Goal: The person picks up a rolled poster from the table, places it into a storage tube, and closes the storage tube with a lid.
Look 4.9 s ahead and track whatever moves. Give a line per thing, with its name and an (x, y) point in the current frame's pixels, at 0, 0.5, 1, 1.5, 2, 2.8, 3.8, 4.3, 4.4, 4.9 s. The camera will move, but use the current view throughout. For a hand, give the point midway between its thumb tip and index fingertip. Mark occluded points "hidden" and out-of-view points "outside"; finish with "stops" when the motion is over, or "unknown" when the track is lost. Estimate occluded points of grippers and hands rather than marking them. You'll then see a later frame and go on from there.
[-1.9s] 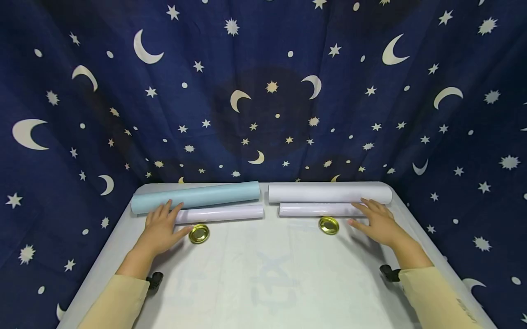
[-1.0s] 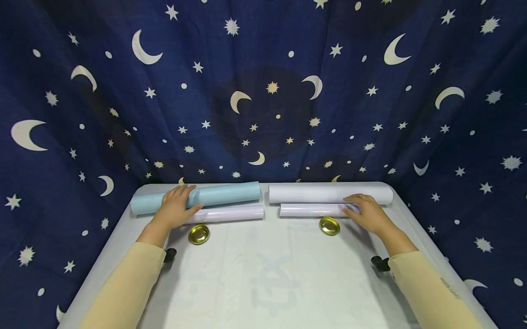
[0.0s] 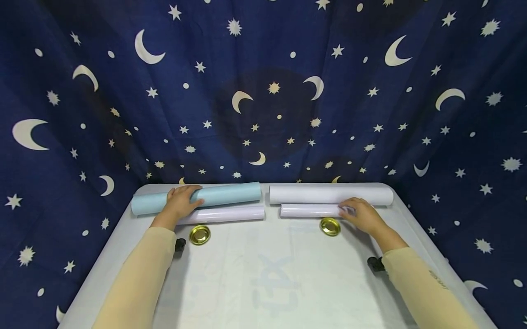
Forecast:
light blue storage tube: (198, 196) (199, 197) (199, 198) (199, 199) (194, 199) (188, 202) (189, 217) (191, 222) (192, 222) (195, 225)
rolled white poster: (324, 211) (325, 212) (324, 212) (324, 212) (322, 212) (323, 208) (322, 204) (319, 203) (316, 203) (313, 207)
left hand: (210, 194) (211, 195) (212, 196) (213, 197) (209, 197) (204, 201) (205, 213) (208, 219) (208, 220) (211, 223)

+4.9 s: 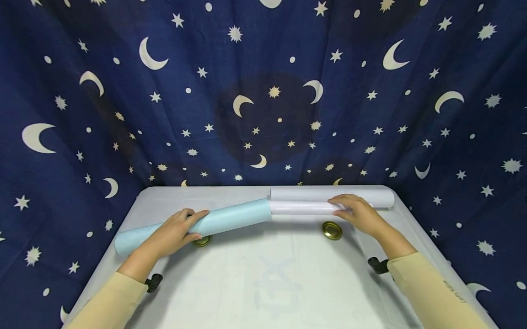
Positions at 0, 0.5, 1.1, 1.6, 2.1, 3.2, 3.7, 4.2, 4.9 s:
light blue storage tube: (196, 226) (199, 228) (200, 230) (199, 231) (201, 233) (206, 233) stops
rolled white poster: (313, 208) (311, 210) (309, 213) (305, 216) (300, 220) (294, 223) stops
left hand: (213, 225) (215, 228) (216, 230) (216, 231) (218, 233) (223, 235) stops
right hand: (341, 208) (339, 209) (335, 213) (331, 215) (326, 219) (315, 223) (311, 224) (313, 221) (330, 212)

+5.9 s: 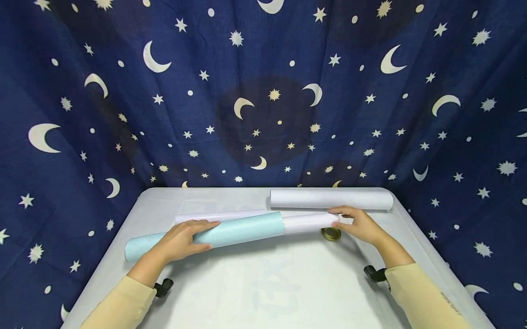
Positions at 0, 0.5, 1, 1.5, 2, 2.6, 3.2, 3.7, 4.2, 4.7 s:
right hand: (339, 219) (336, 217) (329, 216) (323, 217) (316, 219) (308, 221) (310, 220) (313, 221) (308, 222) (302, 224)

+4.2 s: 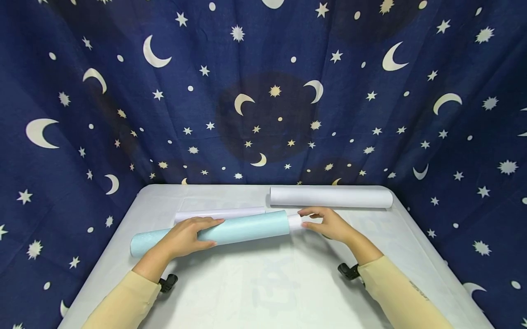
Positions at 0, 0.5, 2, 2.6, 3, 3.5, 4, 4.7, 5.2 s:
right hand: (308, 220) (302, 222) (319, 220) (335, 222) (342, 223) (343, 227) (340, 228) stops

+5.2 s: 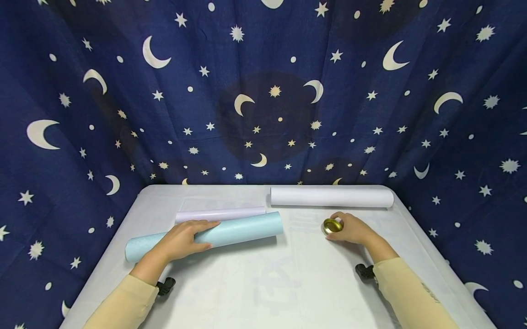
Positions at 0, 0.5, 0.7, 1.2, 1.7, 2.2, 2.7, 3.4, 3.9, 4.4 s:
round gold lid: (333, 225) (334, 222) (334, 221) (331, 219) (325, 217) (319, 214) (311, 215) (295, 216) (290, 220) (288, 222)
right hand: (338, 229) (339, 226) (339, 224) (337, 221) (332, 218) (325, 217) (318, 217) (302, 216) (298, 220) (294, 222)

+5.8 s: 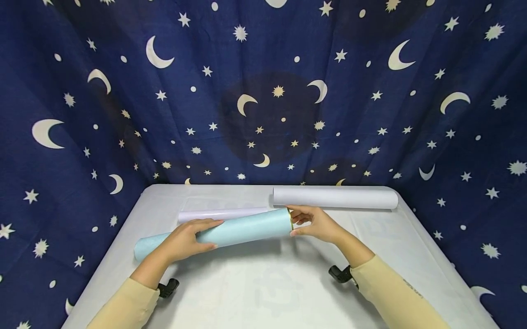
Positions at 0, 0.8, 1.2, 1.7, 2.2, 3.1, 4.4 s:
light blue storage tube: (212, 234) (213, 234) (214, 235) (215, 232) (215, 233) (215, 233) (207, 220)
round gold lid: (291, 219) (290, 219) (292, 218) (292, 215) (292, 216) (292, 217) (285, 210)
left hand: (228, 235) (228, 235) (231, 235) (231, 233) (232, 233) (233, 234) (226, 221)
right hand: (297, 221) (298, 218) (300, 218) (298, 215) (298, 216) (299, 218) (317, 206)

